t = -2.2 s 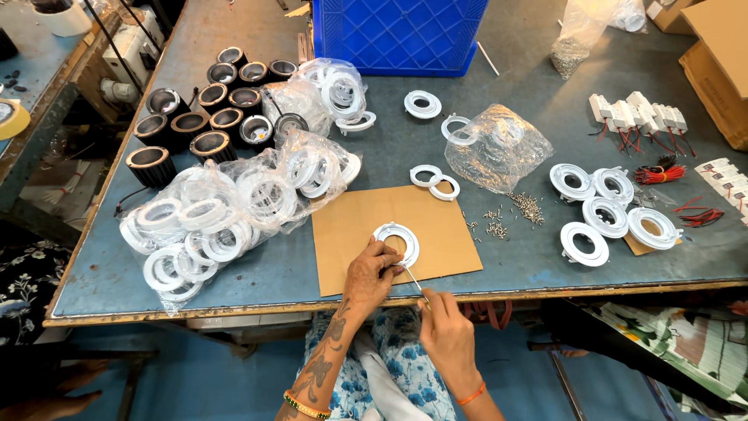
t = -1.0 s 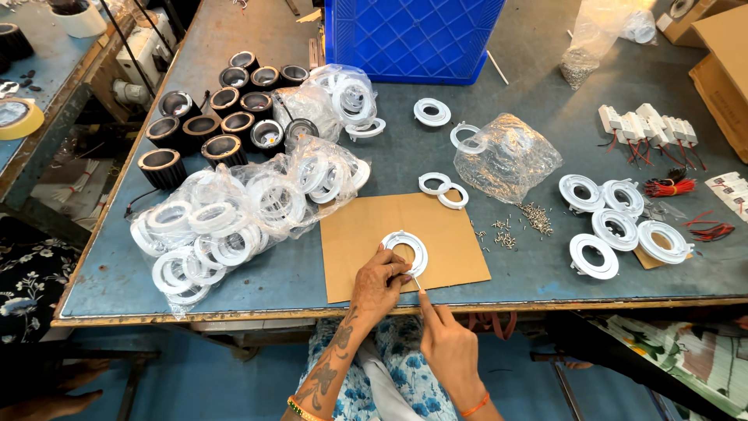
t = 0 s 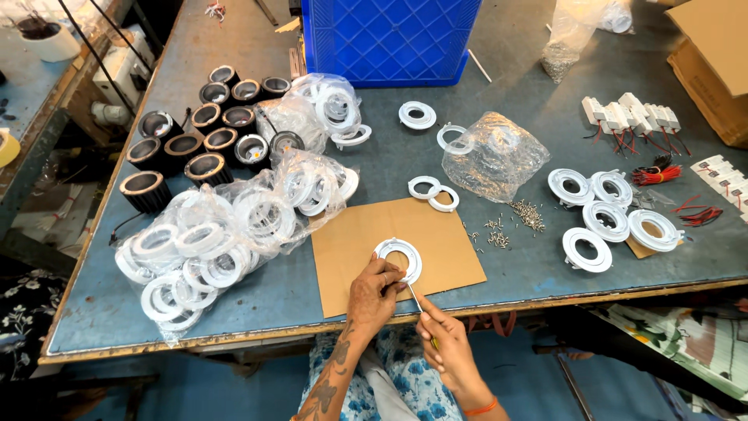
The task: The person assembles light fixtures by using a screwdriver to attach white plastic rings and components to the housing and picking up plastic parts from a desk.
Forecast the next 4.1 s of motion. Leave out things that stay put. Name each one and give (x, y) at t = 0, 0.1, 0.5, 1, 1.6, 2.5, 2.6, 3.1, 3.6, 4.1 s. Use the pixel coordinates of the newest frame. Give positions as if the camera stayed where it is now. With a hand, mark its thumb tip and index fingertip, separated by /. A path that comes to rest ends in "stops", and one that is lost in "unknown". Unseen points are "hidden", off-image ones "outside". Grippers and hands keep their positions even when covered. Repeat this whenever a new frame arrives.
white round fixture trim assembly: (397, 261) (395, 262) (395, 262) (398, 263) (403, 260) (420, 260) stops
yellow-handled screwdriver: (424, 320) (423, 320) (417, 312) (428, 318) (467, 307) (454, 254) stops
left hand: (400, 283)/(404, 273) (400, 283)/(404, 273) (399, 284)/(403, 272) (400, 284)/(402, 274) (400, 276)/(401, 268) (407, 266)/(405, 251) stops
right hand: (425, 317)/(416, 296) (423, 315)/(414, 294) (418, 319)/(415, 291) (420, 319)/(420, 294) (453, 310)/(461, 284) (446, 260)/(436, 254) (447, 260)/(436, 254) (445, 258)/(435, 249) (437, 259)/(430, 254) (436, 257)/(430, 254)

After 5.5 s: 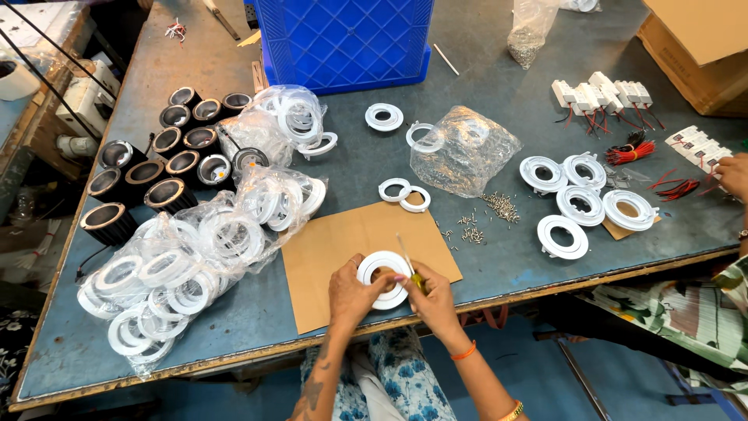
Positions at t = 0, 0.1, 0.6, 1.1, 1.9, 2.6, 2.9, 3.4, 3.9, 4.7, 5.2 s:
white round fixture trim assembly: (383, 280) (390, 270) (393, 259) (389, 262) (332, 227) (382, 262) (386, 266) (544, 240) (558, 236) stops
yellow-handled screwdriver: (411, 269) (421, 261) (426, 258) (423, 262) (415, 261) (416, 262) (417, 264) (578, 263) (554, 256) (517, 246) (470, 242)
left hand: (400, 276)/(376, 269) (389, 281)/(376, 259) (376, 286)/(371, 251) (375, 272)/(369, 255) (334, 249)/(322, 245) (366, 274)/(362, 262) (369, 275)/(365, 262) (360, 270)/(361, 261) (360, 269)/(361, 261) (361, 269)/(363, 262) (370, 246)/(369, 238)
right hand: (402, 277)/(399, 263) (409, 269)/(404, 258) (417, 265)/(411, 250) (412, 267)/(406, 252) (407, 268)/(400, 253) (403, 267)/(400, 257) (405, 267)/(401, 263) (563, 251)/(565, 244) (567, 260)/(566, 245) (517, 257)/(523, 237) (469, 249)/(472, 236)

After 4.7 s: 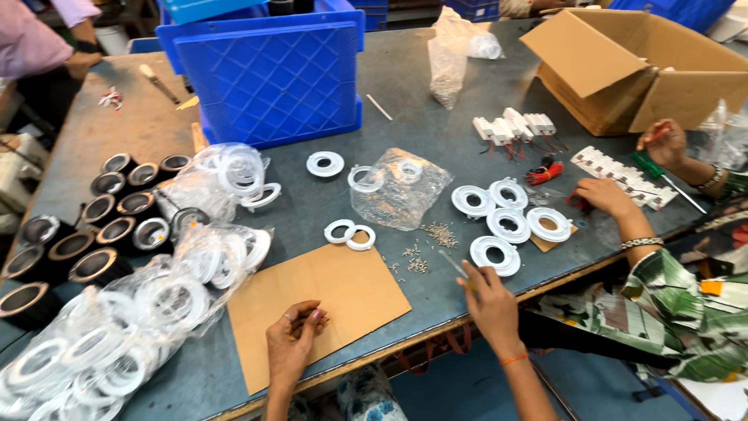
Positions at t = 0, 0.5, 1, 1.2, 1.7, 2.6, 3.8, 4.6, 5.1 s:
yellow-handled screwdriver: (460, 271) (418, 272) (414, 272) (408, 277) (358, 293) (349, 291) stops
small white plastic ring: (339, 230) (339, 230) (347, 227) (343, 277) (312, 350) (246, 306) (77, 343) stops
small white plastic ring: (360, 237) (360, 237) (360, 237) (360, 237) (360, 237) (360, 237) (357, 236) (300, 375) (309, 398)
left hand: (316, 313)/(318, 305) (323, 288)/(322, 280) (344, 236)/(344, 230) (324, 287)/(335, 282) (288, 365)/(302, 350) (136, 348)/(81, 368) (254, 333)/(252, 332) (324, 414)/(280, 345) outside/(293, 367)
right hand: (461, 282)/(464, 262) (417, 280)/(418, 266) (415, 280)/(415, 268) (411, 285)/(409, 272) (359, 302)/(355, 289) (264, 306)/(265, 281) (355, 250)/(355, 243) (335, 379)/(333, 339) outside/(291, 388)

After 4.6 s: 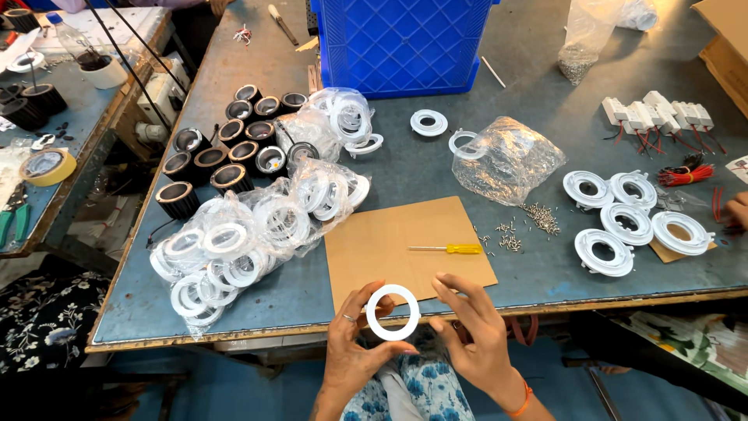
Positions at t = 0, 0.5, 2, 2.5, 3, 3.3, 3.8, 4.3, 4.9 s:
small white plastic ring: (393, 312) (404, 333) (412, 345) (397, 318) (395, 317) (399, 311) (415, 248) (396, 255) (388, 263)
left hand: (417, 350)/(383, 281) (425, 371)/(394, 302) (431, 382)/(402, 314) (419, 356)/(386, 292) (419, 353)/(382, 292) (422, 346)/(387, 286) (408, 291)/(377, 233) (382, 261)/(377, 239) (366, 252)/(374, 254)
right hand: (433, 323)/(436, 286) (415, 380)/(399, 318) (391, 349)/(419, 319) (418, 319)/(413, 297) (414, 339)/(408, 294) (428, 310)/(417, 288) (430, 252)/(431, 233) (412, 258)/(411, 239) (405, 267)/(404, 246)

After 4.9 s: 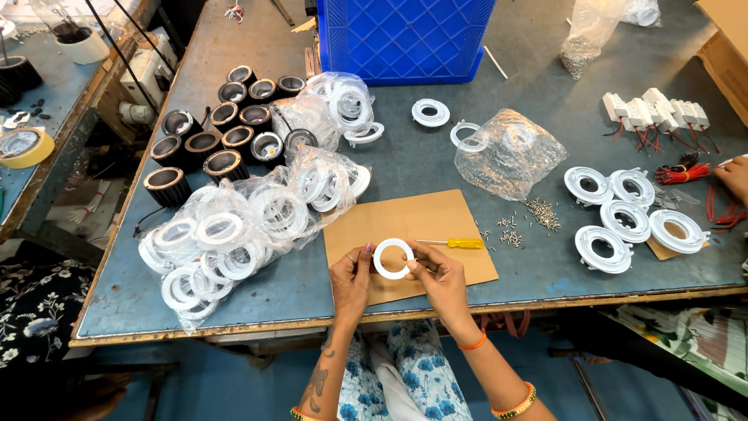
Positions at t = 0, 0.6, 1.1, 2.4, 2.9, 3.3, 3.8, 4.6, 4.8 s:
small white plastic ring: (393, 258) (428, 209) stops
clear plastic bag: (510, 154) (510, 154) (509, 149) (505, 177) (433, 213) (428, 212) (432, 197) stops
small white plastic ring: hidden hidden hidden (489, 166) (402, 261) (406, 288) (409, 259) (380, 248) (380, 248)
small white plastic ring: hidden hidden hidden (492, 170) (411, 256) (414, 281) (416, 254) (449, 276) (452, 253)
left hand: (370, 246)/(376, 248) (372, 249)/(379, 247) (373, 251)/(378, 248) (384, 254)/(381, 251) (410, 280)/(396, 236) (381, 253)/(385, 231) (417, 290)/(396, 231) (399, 264)/(371, 231) (401, 263)/(372, 232)
right hand: (409, 262)/(408, 241) (444, 207)/(445, 197) (486, 153)/(497, 135) (506, 179)/(501, 175) (429, 262)/(419, 256) (428, 280)/(415, 275) (433, 255)/(421, 251) (445, 266)/(443, 257) (450, 233)/(452, 209)

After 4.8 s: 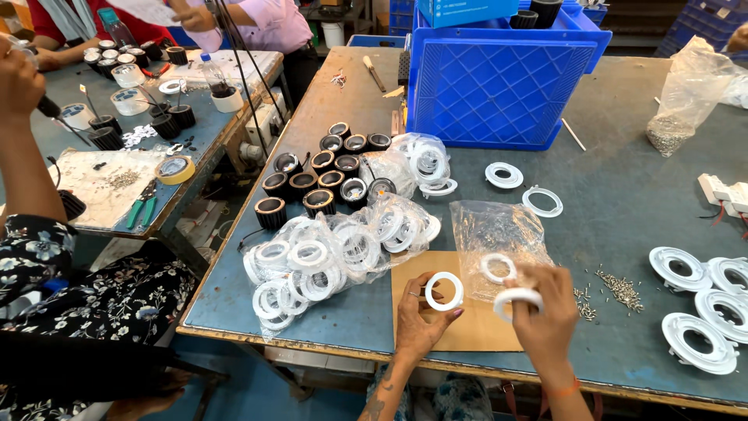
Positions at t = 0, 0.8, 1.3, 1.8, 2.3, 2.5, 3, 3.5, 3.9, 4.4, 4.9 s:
clear plastic bag: (500, 246) (511, 230) (510, 234) (541, 236) (549, 232) stops
small white plastic ring: (443, 291) (443, 291) (438, 291) (439, 293) (447, 295) (448, 297) (453, 299) (457, 303) (453, 310) (455, 305) (454, 304)
small white plastic ring: (518, 306) (541, 263) (560, 261) (544, 255) (550, 255) stops
left hand: (462, 310)/(437, 275) (462, 311)/(437, 274) (456, 311)/(432, 273) (456, 316)/(434, 275) (458, 319)/(441, 276) (460, 320)/(443, 277) (468, 324)/(445, 279) (450, 309)/(449, 281) (437, 295)/(442, 292) (449, 304)/(446, 284) (452, 312)/(448, 274)
right hand: (516, 287)/(520, 264) (542, 257)/(540, 240) (567, 258)/(545, 238) (541, 257)/(553, 236) (544, 259)/(540, 241) (505, 273)/(505, 256) (468, 307)/(466, 286) (473, 310)/(473, 288) stops

